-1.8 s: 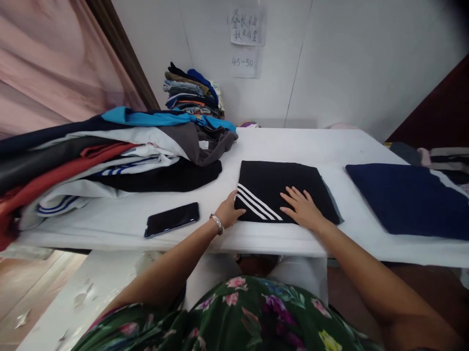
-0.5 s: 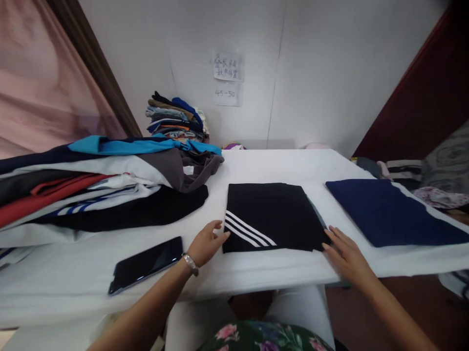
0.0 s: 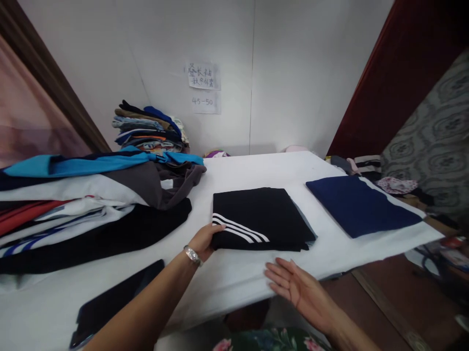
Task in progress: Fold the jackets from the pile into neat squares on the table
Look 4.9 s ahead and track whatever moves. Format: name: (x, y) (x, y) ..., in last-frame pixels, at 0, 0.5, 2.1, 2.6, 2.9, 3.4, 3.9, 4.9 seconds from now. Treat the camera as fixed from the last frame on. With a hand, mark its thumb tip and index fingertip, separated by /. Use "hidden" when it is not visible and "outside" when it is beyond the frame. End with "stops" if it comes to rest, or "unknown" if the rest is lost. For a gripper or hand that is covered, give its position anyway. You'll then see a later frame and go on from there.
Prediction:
black jacket with white stripes: (259, 217) (254, 224) (306, 148) (309, 162) (310, 168) (313, 167) stops
left hand: (230, 227)/(228, 227) (230, 238)/(229, 236) (288, 140)/(284, 141) (288, 178)/(282, 176) (289, 180)/(283, 175) (291, 183)/(286, 177) (273, 203)/(271, 198) (102, 180)/(109, 171)
right hand: (292, 259)/(278, 260) (280, 223)/(273, 223) (336, 140)/(331, 140) unknown

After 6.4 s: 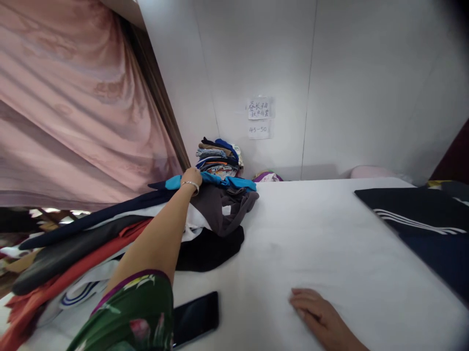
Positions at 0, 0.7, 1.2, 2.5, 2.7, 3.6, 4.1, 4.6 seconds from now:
navy and turquoise jacket: (143, 200) (207, 220) (257, 253) (260, 259) (262, 253) (269, 265) (280, 241) (305, 232)
left hand: (199, 172)/(200, 175) (328, 218)/(325, 227) outside (341, 281)/(343, 283) (305, 304)/(304, 304) (295, 235)/(294, 232) (307, 196)/(305, 195) (315, 241)/(316, 234)
right hand: (300, 313)/(289, 307) (311, 286)/(302, 273) unknown

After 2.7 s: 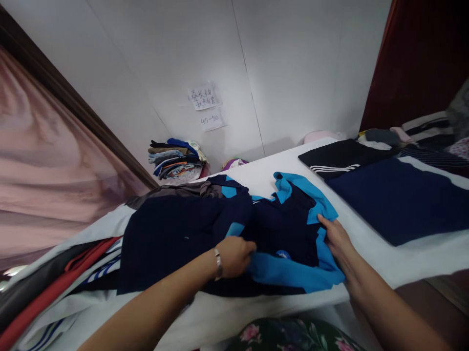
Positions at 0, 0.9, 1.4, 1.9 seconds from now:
navy and turquoise jacket: (227, 234) (240, 240) (243, 217) (265, 203)
left hand: (251, 258)/(252, 258) (251, 209)/(251, 207) (250, 174)/(250, 174) (264, 208)/(266, 203)
right hand: (316, 214)/(316, 209) (310, 218)/(309, 211) (323, 184)/(322, 182) (349, 182)/(353, 173)

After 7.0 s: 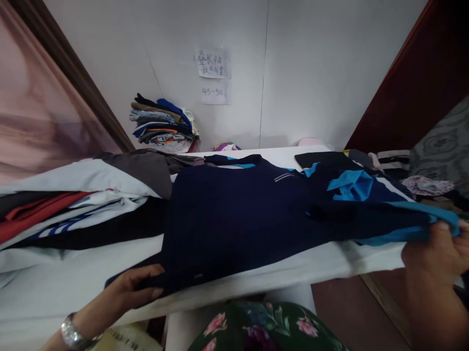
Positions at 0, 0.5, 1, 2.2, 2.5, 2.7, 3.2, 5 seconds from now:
navy and turquoise jacket: (253, 216) (251, 200) (248, 200) (255, 215) (253, 213) (253, 208) (254, 212) (259, 215)
left hand: (166, 287)/(164, 289) (188, 203)/(183, 203) (174, 230)/(163, 224) (173, 230)/(163, 234) (176, 220)/(170, 223) (168, 222)/(164, 225) (179, 220)/(177, 214) (177, 248)/(179, 240)

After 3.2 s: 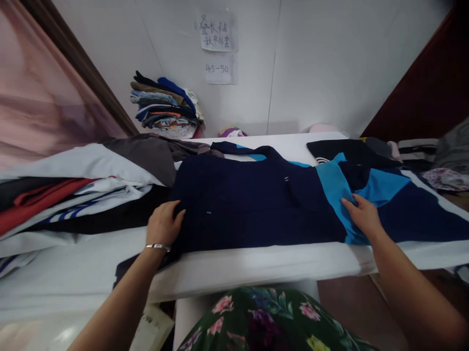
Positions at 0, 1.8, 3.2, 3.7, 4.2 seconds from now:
navy and turquoise jacket: (260, 203) (266, 208) (250, 199) stops
left hand: (183, 210)/(181, 203) (181, 240)/(183, 231) (169, 214)/(157, 207) unknown
right hand: (342, 199)/(343, 197) (361, 207)/(357, 206) (349, 203)/(353, 190) (356, 214)/(355, 203) (349, 216)/(345, 202)

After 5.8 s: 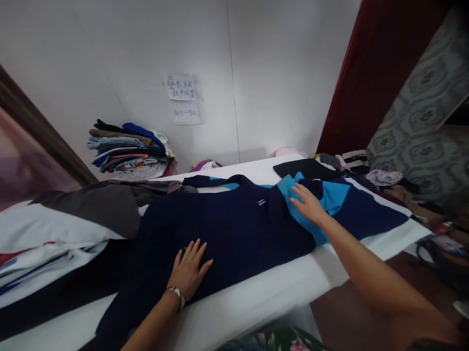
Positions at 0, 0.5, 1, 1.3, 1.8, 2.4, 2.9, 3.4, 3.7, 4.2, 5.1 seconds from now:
navy and turquoise jacket: (234, 229) (230, 227) (229, 229) (228, 226) (230, 225) (238, 219) (240, 226) (240, 227) (235, 226) (236, 227) (242, 219)
left hand: (209, 260)/(206, 244) (208, 260)/(205, 244) (208, 260)/(206, 244) (209, 255)/(207, 242) (264, 228)/(254, 216) (222, 196)/(226, 191) (169, 248)/(173, 244) (165, 262)/(158, 256) (162, 265)/(155, 257) (191, 247)/(188, 235) (241, 242)/(235, 228)
right hand: (291, 199)/(289, 187) (288, 187)/(292, 186) (274, 187)/(272, 188) (256, 275)/(250, 273) (309, 265)/(300, 256) (299, 249)/(291, 241) (298, 248)/(295, 247) (299, 247)/(295, 245) (298, 246)/(292, 243) (320, 243)/(314, 242) (302, 242)/(298, 225)

